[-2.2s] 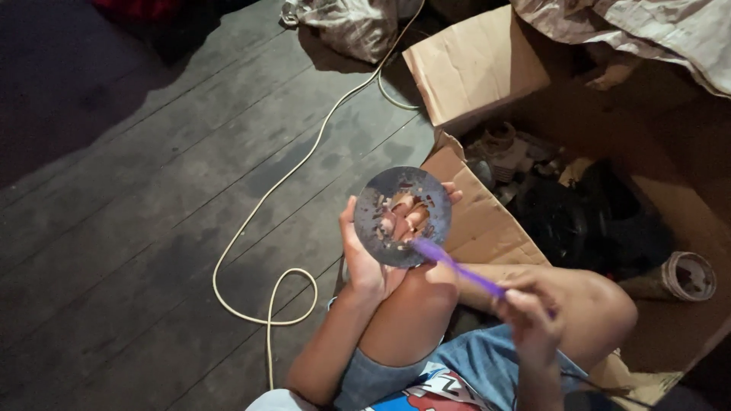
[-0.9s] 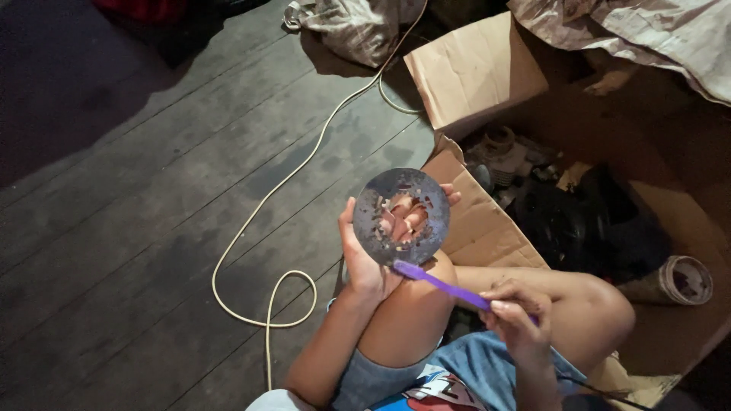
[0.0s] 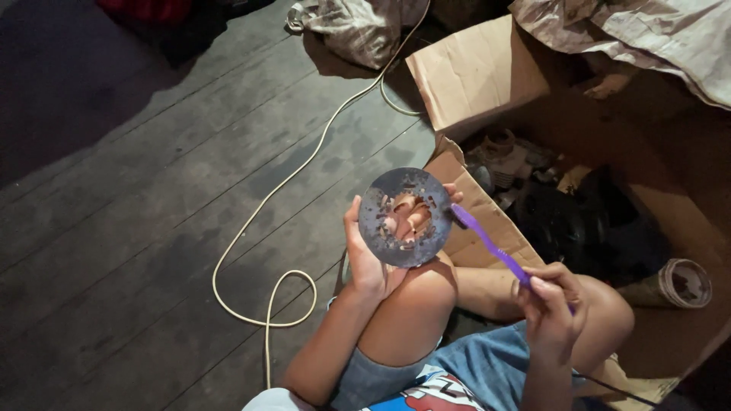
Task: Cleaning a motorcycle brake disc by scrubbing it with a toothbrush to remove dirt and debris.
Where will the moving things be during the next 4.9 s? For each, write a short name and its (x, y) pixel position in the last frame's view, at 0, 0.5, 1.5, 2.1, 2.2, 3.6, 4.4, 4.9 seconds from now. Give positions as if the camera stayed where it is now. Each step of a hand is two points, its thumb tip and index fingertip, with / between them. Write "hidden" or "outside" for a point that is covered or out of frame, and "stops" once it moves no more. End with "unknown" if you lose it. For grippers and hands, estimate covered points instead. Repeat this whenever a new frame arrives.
dark metal brake disc: (404, 217) (406, 220) (406, 223) (438, 222) (435, 222) (423, 216) stops
purple toothbrush: (503, 255) (479, 285) (464, 292) (495, 269) (482, 277) (506, 281) (488, 291) (523, 266)
left hand: (355, 200)/(395, 198) (356, 201)/(426, 192) (356, 202)/(407, 216) (387, 199)/(411, 216) (383, 198)/(423, 197) (373, 195)/(416, 189) (373, 194)/(422, 189) (370, 195)/(409, 204)
right hand: (540, 284)/(527, 274) (515, 302)/(505, 292) (494, 312)/(493, 298) (535, 313)/(513, 290) (514, 319)/(492, 300) (529, 313)/(518, 289) (513, 326)/(511, 302) (540, 299)/(531, 271)

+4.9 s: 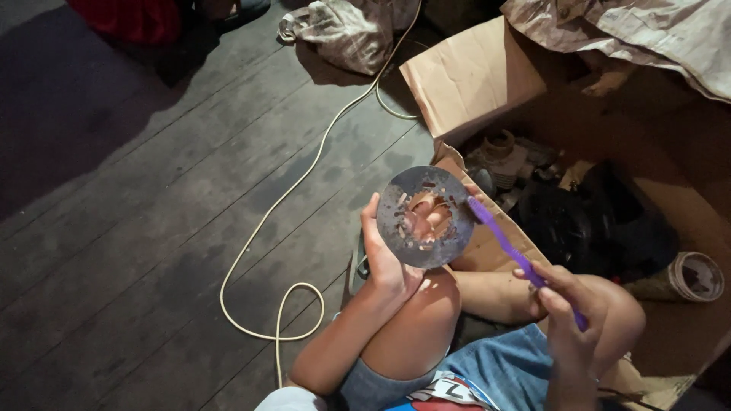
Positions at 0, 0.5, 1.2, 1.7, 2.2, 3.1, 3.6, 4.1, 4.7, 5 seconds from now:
dark metal brake disc: (425, 217) (425, 216) (422, 217) (426, 216) (424, 215) (433, 220) (440, 224) (445, 228) (442, 227) (439, 224)
purple toothbrush: (525, 264) (496, 282) (499, 275) (521, 258) (506, 271) (537, 253) (514, 286) (550, 262) (544, 267) (528, 276)
left hand: (369, 200)/(409, 207) (374, 198)/(413, 189) (373, 197)/(412, 191) (377, 199)/(418, 189) (374, 196)/(414, 189) (386, 197)/(427, 195) (394, 200)/(439, 202) (398, 202)/(436, 200) (396, 201)/(434, 199) (392, 200)/(428, 199)
right hand: (545, 296)/(534, 268) (516, 312)/(506, 291) (527, 304)/(511, 277) (542, 287)/(533, 260) (534, 297)/(521, 276) (566, 281)/(550, 259) (549, 310)/(537, 287) (582, 296)/(568, 270) (574, 296)/(562, 279) (558, 303)/(546, 286)

